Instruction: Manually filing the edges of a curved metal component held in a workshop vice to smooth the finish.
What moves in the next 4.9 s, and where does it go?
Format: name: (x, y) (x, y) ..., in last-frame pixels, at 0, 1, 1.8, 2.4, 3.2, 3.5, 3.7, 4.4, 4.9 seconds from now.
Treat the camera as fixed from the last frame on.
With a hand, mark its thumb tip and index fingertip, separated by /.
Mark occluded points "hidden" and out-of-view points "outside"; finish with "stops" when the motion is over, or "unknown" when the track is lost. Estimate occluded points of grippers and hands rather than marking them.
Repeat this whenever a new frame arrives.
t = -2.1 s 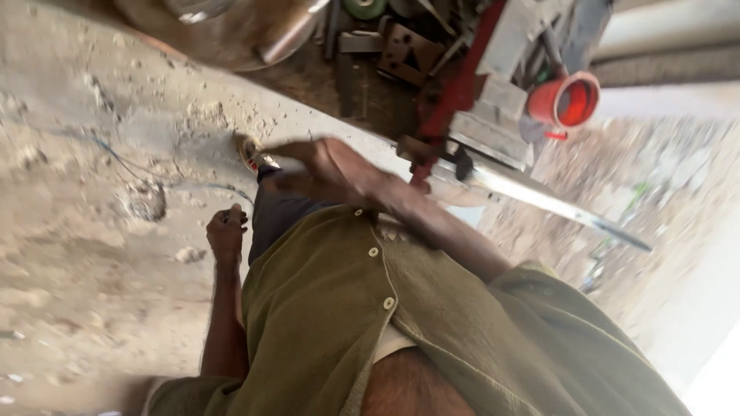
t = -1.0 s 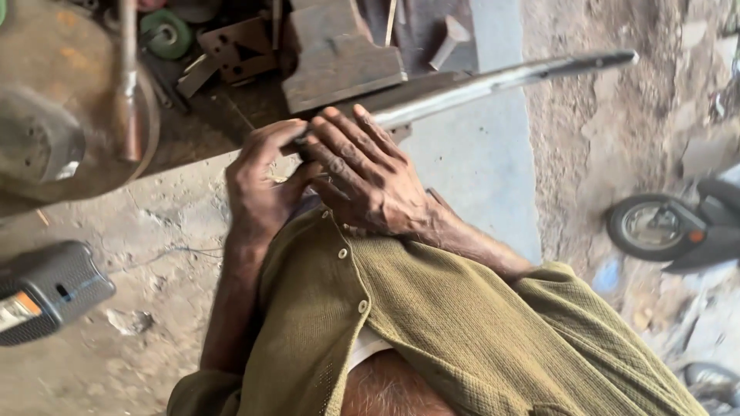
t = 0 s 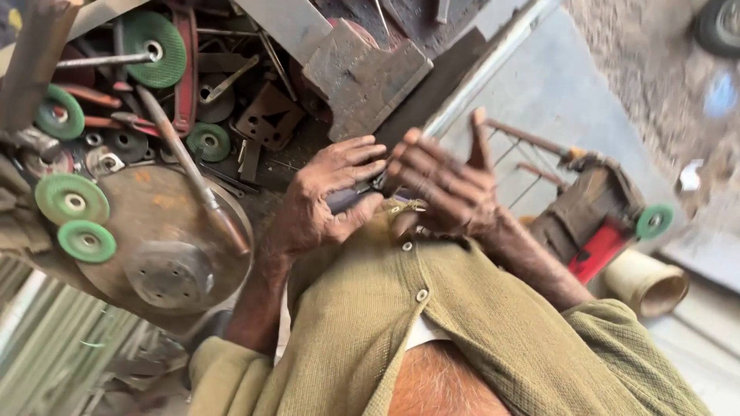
left hand: (380, 201)/(383, 164) (433, 156)/(423, 101) (444, 141)/(416, 109) (444, 143)/(418, 112) (445, 138)/(417, 110) (443, 141)/(418, 110) stops
right hand: (391, 217)/(392, 161) (493, 105)/(489, 39) (504, 88)/(525, 8) (509, 111)/(518, 15) (494, 112)/(501, 36) (543, 61)/outside (457, 152)/(461, 87) (470, 170)/(486, 88) (532, 66)/outside

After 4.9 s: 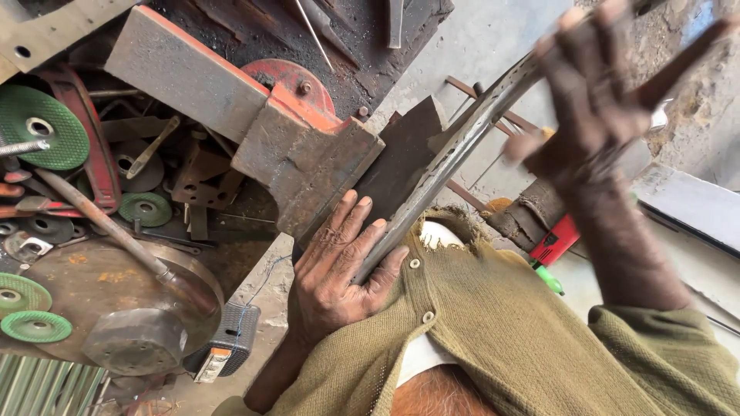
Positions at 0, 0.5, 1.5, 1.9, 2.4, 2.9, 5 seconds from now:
right hand: (499, 141)/(523, 41) (481, 170)/(501, 76) (460, 196)/(475, 88) (490, 154)/(534, 38) (567, 102)/outside (652, 42)/outside (665, 27)/(629, 5)

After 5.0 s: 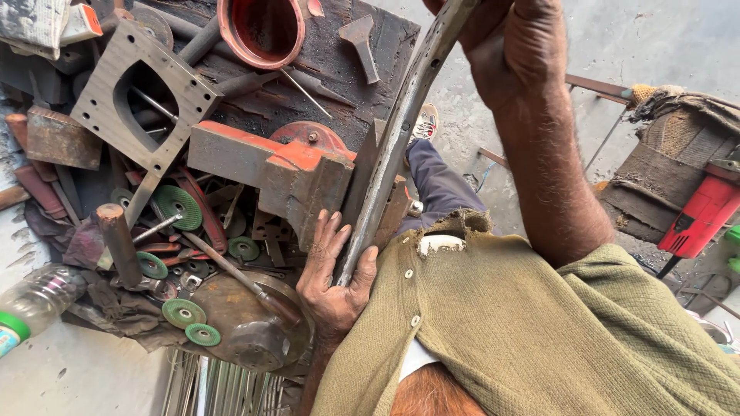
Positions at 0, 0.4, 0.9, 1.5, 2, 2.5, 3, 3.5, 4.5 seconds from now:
right hand: outside outside outside (470, 36)/(460, 24) outside (500, 9)/outside (502, 4)/(465, 6) outside/(461, 5) (431, 97)/(441, 58)

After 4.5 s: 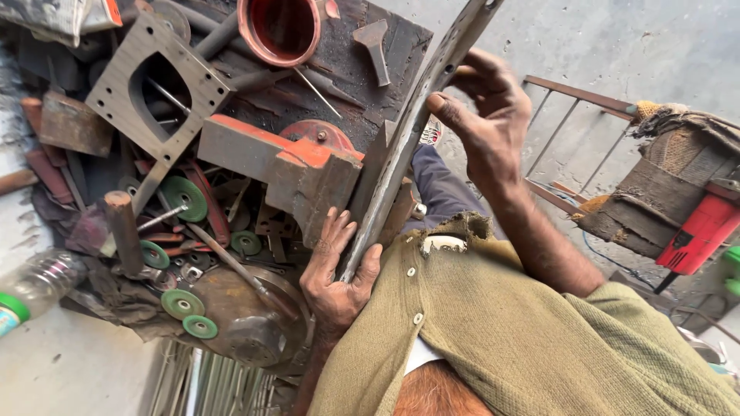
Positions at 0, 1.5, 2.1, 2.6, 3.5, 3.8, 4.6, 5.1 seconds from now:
right hand: (437, 102)/(449, 64) (493, 97)/(449, 77) (485, 96)/(440, 89) (513, 71)/(459, 47) (517, 65)/(470, 53) (485, 106)/(434, 95) (453, 126)/(409, 110) (473, 128)/(426, 115)

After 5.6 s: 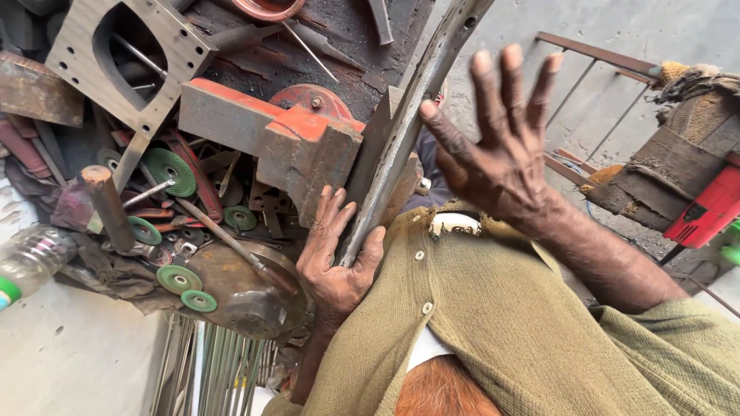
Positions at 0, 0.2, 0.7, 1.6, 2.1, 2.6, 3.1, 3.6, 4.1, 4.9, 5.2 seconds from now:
left hand: (381, 232)/(351, 205) (383, 232)/(352, 205) (385, 232)/(354, 205) (385, 231)/(355, 206) (386, 231)/(353, 206) (387, 233)/(355, 208) (389, 231)/(355, 209) (388, 233)/(356, 208) (411, 247)/(359, 206) (402, 247)/(361, 208) (398, 247)/(363, 209)
right hand: (458, 135)/(430, 100) (450, 134)/(421, 105) (452, 119)/(485, 45) (434, 86)/(419, 70) (416, 81)/(415, 88) (425, 86)/(424, 85) (430, 76)/(426, 64) (438, 72)/(430, 68) (437, 64)/(430, 57) (433, 64)/(427, 45) (435, 63)/(427, 41)

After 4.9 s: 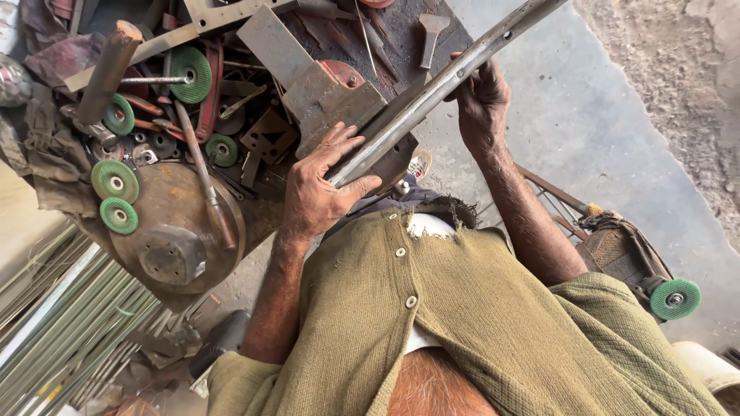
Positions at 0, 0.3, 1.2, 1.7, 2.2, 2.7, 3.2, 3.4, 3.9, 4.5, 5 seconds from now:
left hand: (379, 184)/(360, 140) (373, 187)/(360, 143) (364, 191)/(357, 132) (363, 188)/(360, 135) (362, 189)/(364, 139) (366, 183)/(359, 135) (376, 173)/(340, 129) (380, 166)/(341, 124) (384, 162)/(339, 118) (382, 165)/(339, 124) (383, 164)/(341, 126)
right hand: (456, 72)/(457, 56) (458, 70)/(459, 53) (450, 78)/(471, 43) (457, 79)/(472, 44) (458, 73)/(466, 48) (459, 74)/(452, 59) (454, 72)/(438, 54) (452, 71)/(439, 67) (456, 71)/(445, 70) stops

